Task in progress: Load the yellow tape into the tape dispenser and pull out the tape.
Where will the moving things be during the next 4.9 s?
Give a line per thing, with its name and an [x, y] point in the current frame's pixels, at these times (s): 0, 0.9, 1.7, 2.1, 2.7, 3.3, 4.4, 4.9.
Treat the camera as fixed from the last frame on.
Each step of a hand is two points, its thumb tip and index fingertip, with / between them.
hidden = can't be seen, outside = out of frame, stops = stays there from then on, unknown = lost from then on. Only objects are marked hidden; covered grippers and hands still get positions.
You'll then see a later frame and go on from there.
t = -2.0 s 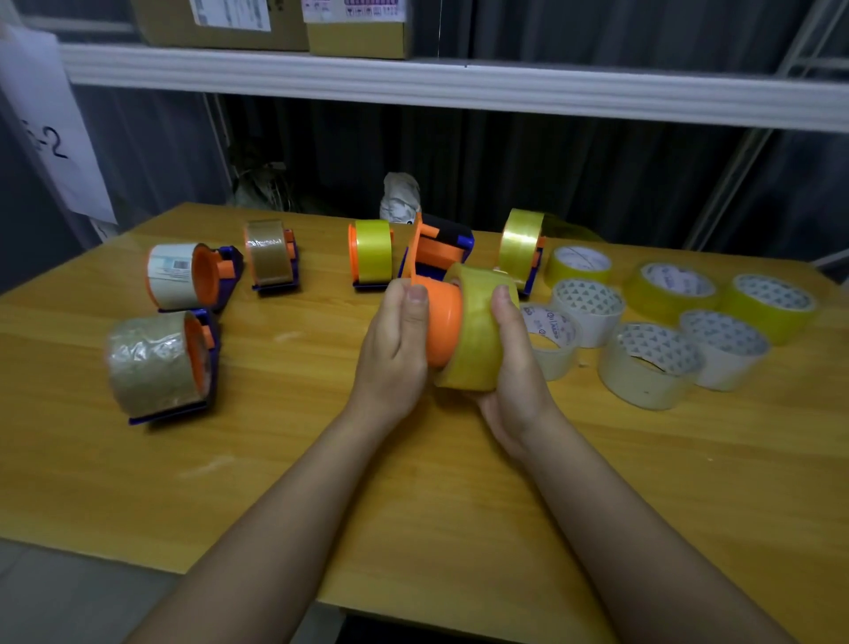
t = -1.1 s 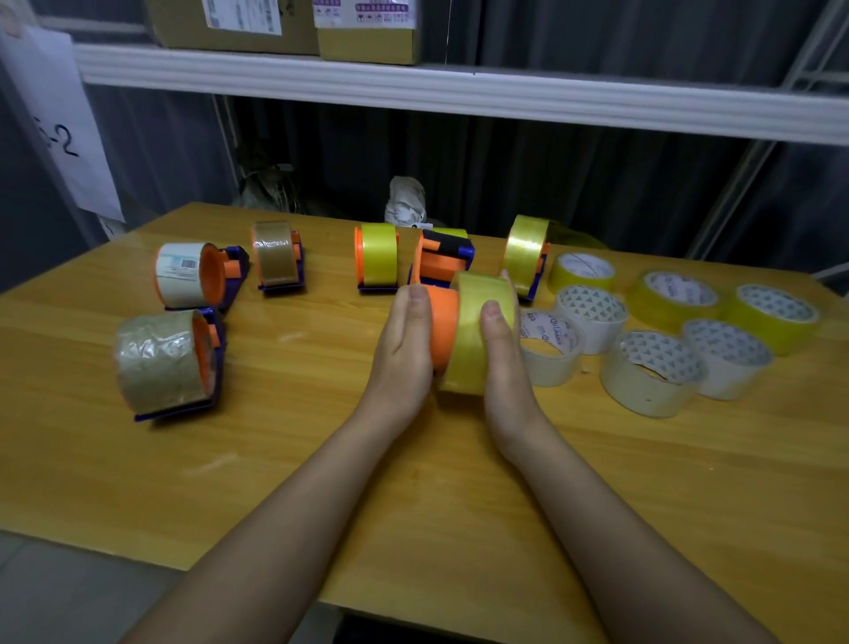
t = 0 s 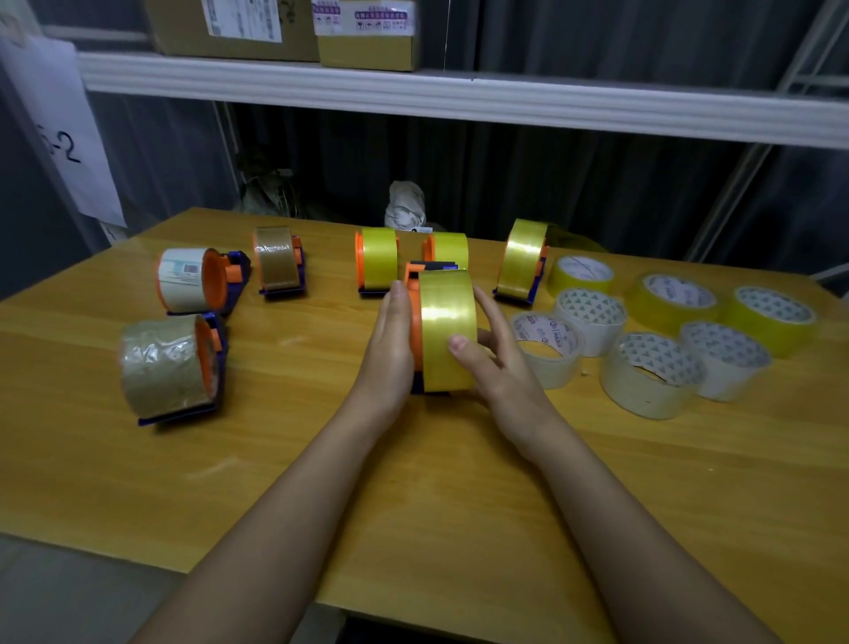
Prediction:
yellow tape roll: [447, 329] [412, 298] [453, 322] [453, 325] [459, 309] [444, 324] [453, 333] [454, 338]
orange and blue tape dispenser: [418, 319] [436, 277] [448, 280] [449, 283] [470, 267] [470, 273] [466, 279] [467, 282]
left hand: [407, 269]/[440, 275] [364, 278]/[407, 276] [423, 289]/[421, 300] [414, 287]/[418, 300] [389, 284]/[445, 298] [426, 313]/[464, 311] [445, 337]/[476, 304] [444, 341]/[473, 313]
right hand: [446, 340]/[466, 278] [459, 312]/[428, 327] [497, 302]/[498, 286] [498, 307]/[495, 289] [514, 304]/[501, 293] [427, 376]/[491, 262] [463, 327]/[488, 279] [461, 327]/[480, 286]

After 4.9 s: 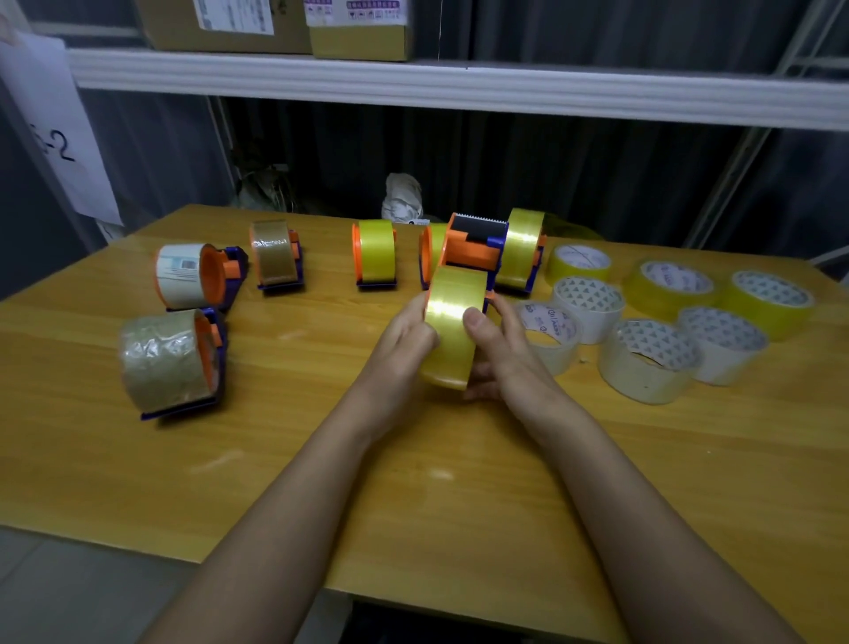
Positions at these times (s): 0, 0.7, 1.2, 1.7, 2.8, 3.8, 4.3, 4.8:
orange and blue tape dispenser: [464, 271] [466, 269] [468, 264] [463, 264] [468, 271] [464, 268] [454, 264] [405, 278]
left hand: [442, 330]/[471, 301] [451, 333]/[478, 298] [450, 330]/[480, 295] [435, 313]/[466, 300] [450, 333]/[480, 302] [445, 326]/[471, 302] [475, 341]/[467, 299] [477, 344]/[460, 296]
right hand: [459, 316]/[478, 275] [464, 307]/[477, 270] [462, 328]/[473, 282] [432, 372]/[481, 264] [462, 313]/[478, 282] [445, 350]/[477, 265] [454, 322]/[480, 260] [467, 324]/[461, 314]

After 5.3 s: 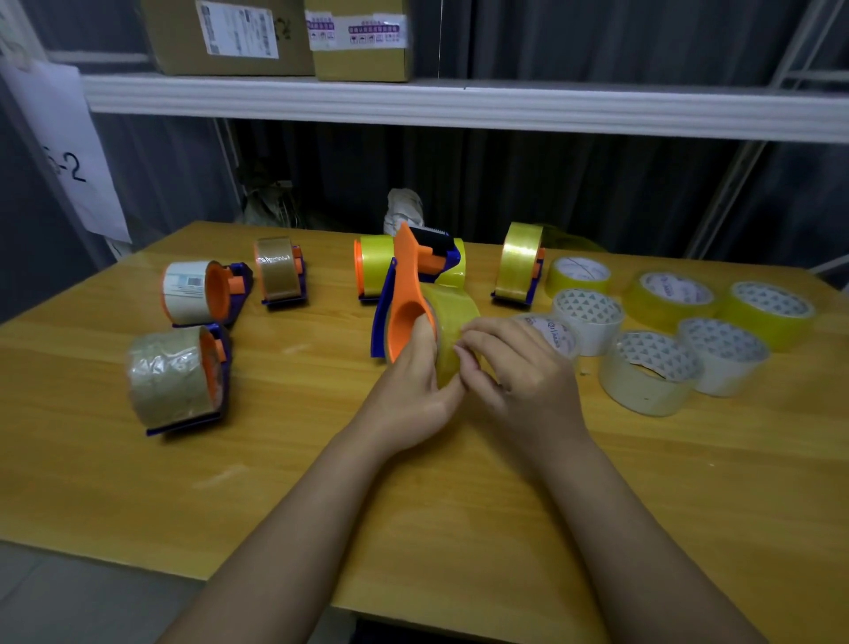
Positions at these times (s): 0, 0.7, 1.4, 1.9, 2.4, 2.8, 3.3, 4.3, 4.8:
yellow tape roll: [450, 331] [451, 331] [462, 342] [464, 350] [460, 351] [470, 355] [464, 352] [461, 363] [442, 350]
orange and blue tape dispenser: [407, 295] [411, 296] [429, 299] [443, 303] [438, 303] [445, 309] [439, 307] [465, 315] [467, 317]
left hand: [479, 362]/[460, 328] [476, 367]/[455, 324] [483, 380]/[468, 336] [492, 372]/[462, 361] [489, 373]/[449, 363] [497, 371]/[448, 369] [492, 370]/[446, 364] [473, 353]/[460, 356] [439, 334]/[439, 331]
right hand: [467, 343]/[464, 334] [468, 341]/[466, 333] [487, 330]/[483, 327] [491, 325]/[486, 323] [482, 331]/[476, 325] [503, 320]/[493, 323] [485, 336]/[486, 328] [527, 318]/[525, 323] [526, 320]/[522, 317]

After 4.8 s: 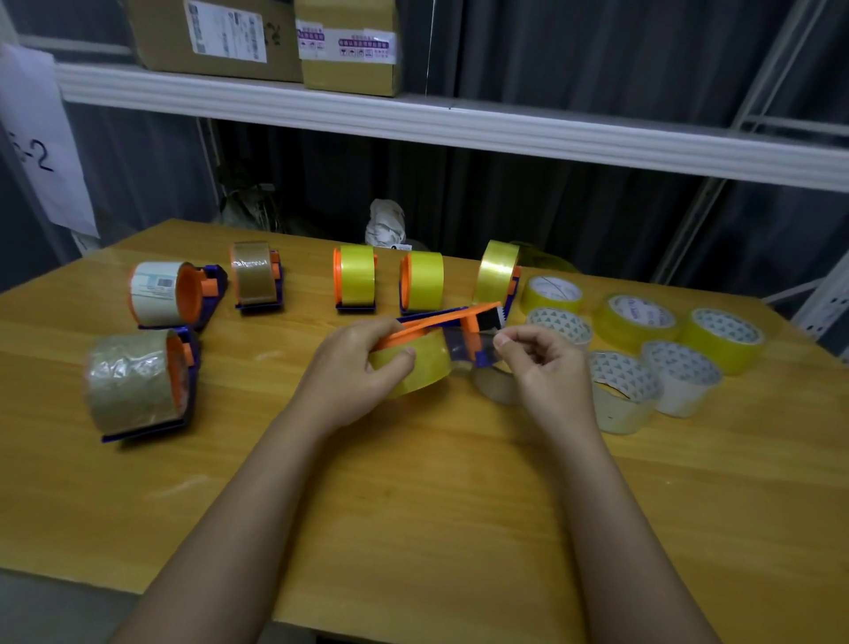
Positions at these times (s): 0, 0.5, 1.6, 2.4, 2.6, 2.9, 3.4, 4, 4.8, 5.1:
yellow tape roll: [417, 363] [412, 348] [419, 351] stops
left hand: [413, 347]/[414, 343] [430, 327]/[397, 341] [424, 326]/[420, 313] [410, 315]/[416, 315] [410, 315]/[417, 317] [410, 318]/[419, 320] [410, 313]/[418, 319] [399, 310]/[402, 325] [406, 313]/[411, 319] [408, 313]/[413, 317]
right hand: [499, 336]/[495, 333] [493, 332]/[488, 328] [504, 331]/[501, 336] [510, 324]/[505, 332] [513, 319]/[509, 323] [518, 316]/[514, 322] [523, 318]/[516, 314] [551, 312]/[538, 304] [480, 332]/[484, 338] [477, 338]/[488, 346]

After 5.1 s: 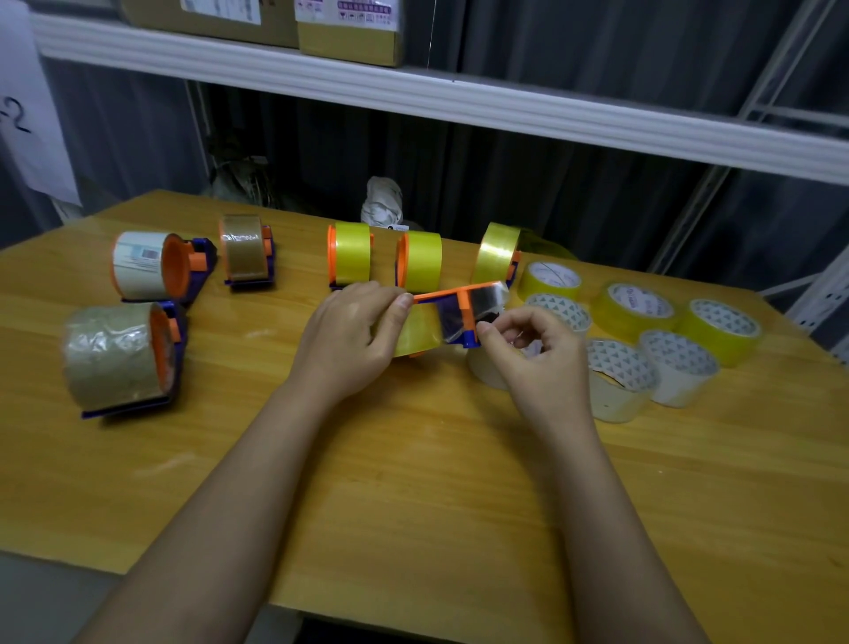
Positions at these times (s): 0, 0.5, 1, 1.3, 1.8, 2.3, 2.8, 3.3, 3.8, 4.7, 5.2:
right hand: [475, 322]/[486, 330] [480, 321]/[489, 317] [479, 322]/[485, 321] [476, 324]/[489, 324] [512, 303]/[506, 299] [509, 305]/[506, 306] [486, 311]/[513, 294] [491, 324]/[508, 294] [495, 327]/[501, 301] [485, 316]/[489, 318] [498, 318]/[488, 314]

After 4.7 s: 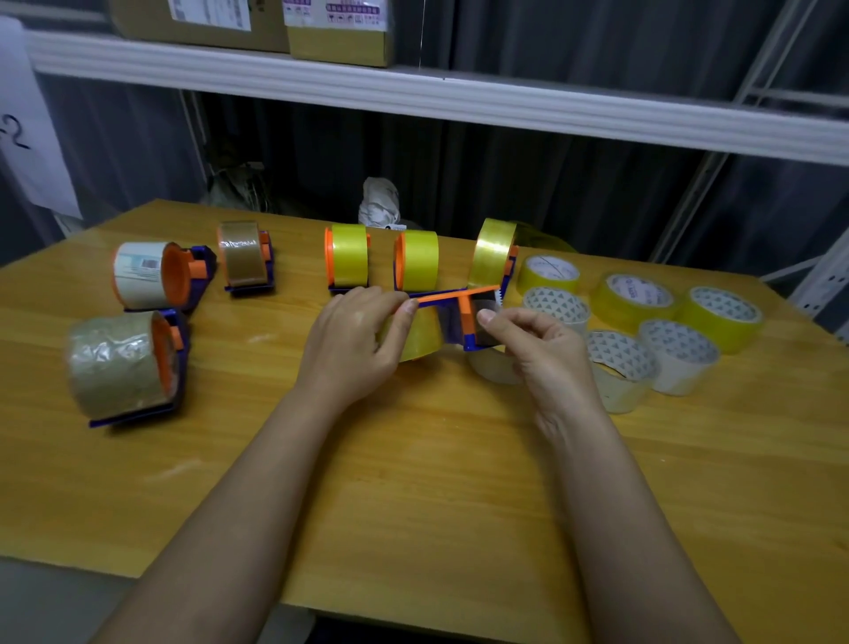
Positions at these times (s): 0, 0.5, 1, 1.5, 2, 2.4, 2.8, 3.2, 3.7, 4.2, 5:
yellow tape roll: [417, 335] [416, 336] [415, 334] [415, 337] [411, 329] [396, 322] [387, 323] [378, 317] [379, 320] [385, 320] [396, 319]
orange and blue tape dispenser: [444, 312] [445, 314] [442, 315] [447, 315] [444, 312] [426, 305] [416, 307] [407, 298] [412, 301] [418, 301] [425, 298]
left hand: [410, 302]/[409, 302] [410, 303]/[408, 304] [411, 306]/[404, 304] [426, 307]/[414, 302] [401, 305]/[416, 285] [423, 309]/[404, 292] [403, 301]/[388, 298] [387, 293]/[374, 289] [396, 296]/[379, 293] [402, 297]/[386, 299] [413, 295]/[400, 299]
right hand: [482, 312]/[486, 314] [495, 314]/[486, 310] [484, 322]/[487, 336] [505, 310]/[507, 321] [528, 307]/[528, 313] [523, 297]/[520, 304] [515, 301]/[541, 277] [522, 296]/[517, 288] [484, 304]/[481, 298] [495, 304]/[499, 294] [495, 301]/[477, 290]

